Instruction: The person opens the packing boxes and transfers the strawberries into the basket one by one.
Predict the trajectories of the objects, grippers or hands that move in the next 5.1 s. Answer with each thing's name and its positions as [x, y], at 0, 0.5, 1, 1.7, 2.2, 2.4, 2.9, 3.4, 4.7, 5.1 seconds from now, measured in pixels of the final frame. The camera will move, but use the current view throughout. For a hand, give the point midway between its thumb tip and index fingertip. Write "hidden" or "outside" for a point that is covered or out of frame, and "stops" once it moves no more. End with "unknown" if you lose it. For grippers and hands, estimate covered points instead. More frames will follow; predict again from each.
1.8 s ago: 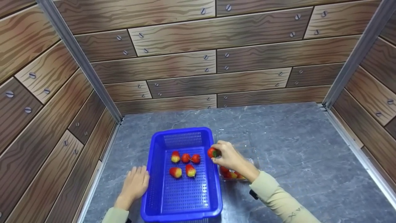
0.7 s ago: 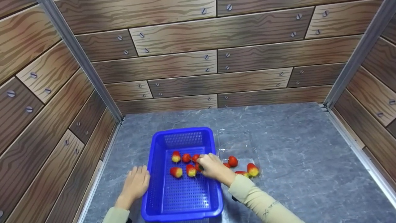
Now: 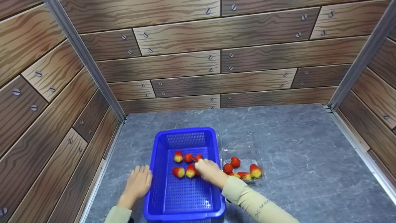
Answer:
plump red and yellow strawberry: [256, 171] [256, 171] [256, 171] [256, 171] [256, 171] [256, 171] [252, 168] [247, 168] [244, 161] [237, 154]
right hand: [207, 172] [208, 173] [210, 170] [218, 155] [242, 156] [253, 161] [258, 171] [256, 170] [255, 166] [246, 160]

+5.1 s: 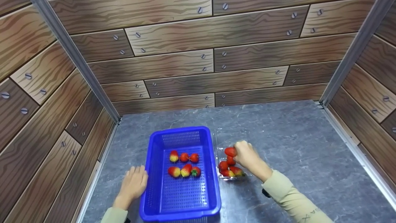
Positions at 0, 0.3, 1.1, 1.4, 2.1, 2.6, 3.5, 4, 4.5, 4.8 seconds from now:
plump red and yellow strawberry: [231, 152] [224, 152] [193, 159] [184, 164] [173, 176] [172, 182] [174, 185] stops
right hand: [241, 158] [234, 158] [205, 164] [197, 168] [186, 176] [182, 185] [183, 186] [182, 185] [183, 178] [187, 169]

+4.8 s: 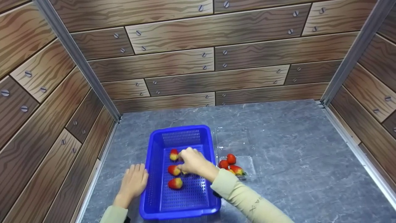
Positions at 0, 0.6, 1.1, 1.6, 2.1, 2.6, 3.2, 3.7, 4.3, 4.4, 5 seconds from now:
long strawberry with green stem: [237, 170] [237, 170] [237, 170] [237, 170] [235, 168] [236, 167] [237, 162] [228, 152] [216, 151] [212, 152] [192, 164]
right hand: [187, 167] [206, 154] [232, 154] [243, 168] [244, 172] [244, 171] [245, 167] [236, 160] [224, 158] [220, 159] [201, 170]

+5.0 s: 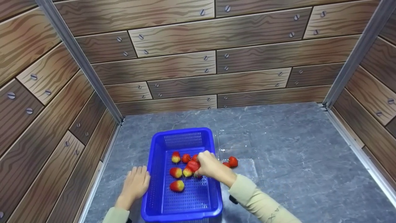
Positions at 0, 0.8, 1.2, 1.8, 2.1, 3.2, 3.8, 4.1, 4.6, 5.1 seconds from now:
long strawberry with green stem: [194, 167] [189, 181] [189, 181] [189, 182] [189, 183] [193, 183] stops
right hand: [203, 173] [197, 186] [198, 185] [197, 186] [198, 187] [200, 170] [224, 162] [233, 167] [239, 177] [239, 177]

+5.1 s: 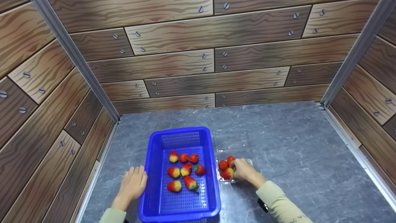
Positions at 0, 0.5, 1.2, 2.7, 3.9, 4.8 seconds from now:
red strawberry with yellow end: [227, 174] [230, 173] [232, 165] [216, 151] [196, 174] [194, 182]
right hand: [237, 176] [240, 175] [241, 170] [223, 156] [206, 179] [204, 184]

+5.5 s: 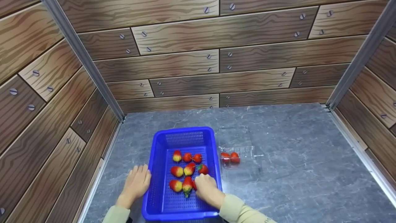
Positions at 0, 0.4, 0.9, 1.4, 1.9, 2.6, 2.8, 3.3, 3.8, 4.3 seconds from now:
right hand: [206, 188] [207, 184] [210, 170] [219, 157] [234, 147] [244, 156] [242, 160] stops

